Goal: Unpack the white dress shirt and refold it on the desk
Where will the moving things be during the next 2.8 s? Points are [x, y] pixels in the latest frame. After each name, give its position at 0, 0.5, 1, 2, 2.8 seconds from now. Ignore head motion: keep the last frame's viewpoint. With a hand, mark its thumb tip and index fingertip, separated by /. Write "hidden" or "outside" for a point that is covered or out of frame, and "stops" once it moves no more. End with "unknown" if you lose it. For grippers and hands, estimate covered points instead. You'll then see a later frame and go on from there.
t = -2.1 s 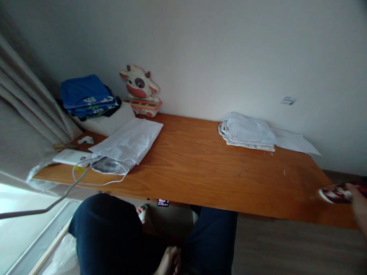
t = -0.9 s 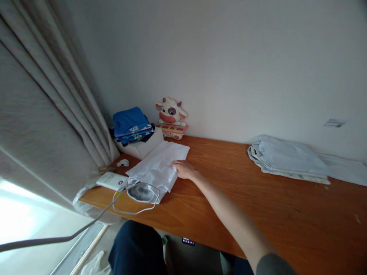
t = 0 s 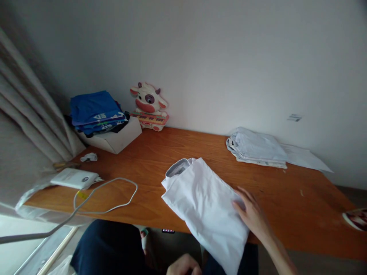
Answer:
white dress shirt: [208, 210] [204, 206] [199, 169] [204, 207] [203, 207]
right hand: [234, 204]/[231, 194] [224, 201]/[226, 186] [214, 152]/[213, 147] [218, 241]/[220, 237] [270, 226]/[269, 224]

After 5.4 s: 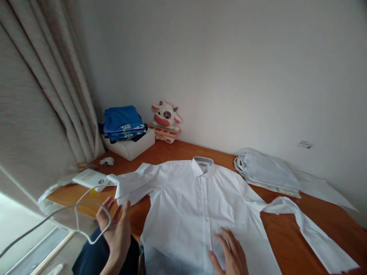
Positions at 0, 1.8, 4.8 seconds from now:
left hand: [129, 201]/[115, 198] [167, 266]/[169, 259] [176, 158]/[175, 156]
right hand: [213, 251]/[216, 233] [185, 222]/[180, 224] [265, 264]/[265, 254]

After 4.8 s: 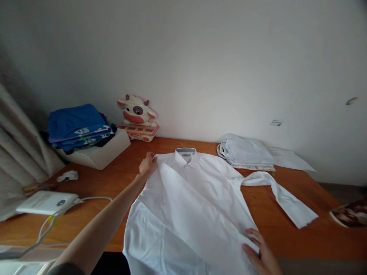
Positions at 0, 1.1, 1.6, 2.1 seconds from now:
white dress shirt: [189, 214] [193, 217] [192, 219] [194, 224]
left hand: [156, 157]/[154, 155] [167, 177]/[162, 166] [187, 195]/[187, 181] [173, 220]/[191, 210]
right hand: [248, 242]/[249, 231] [254, 217]/[253, 212] [279, 183]/[277, 185] [242, 274]/[222, 258]

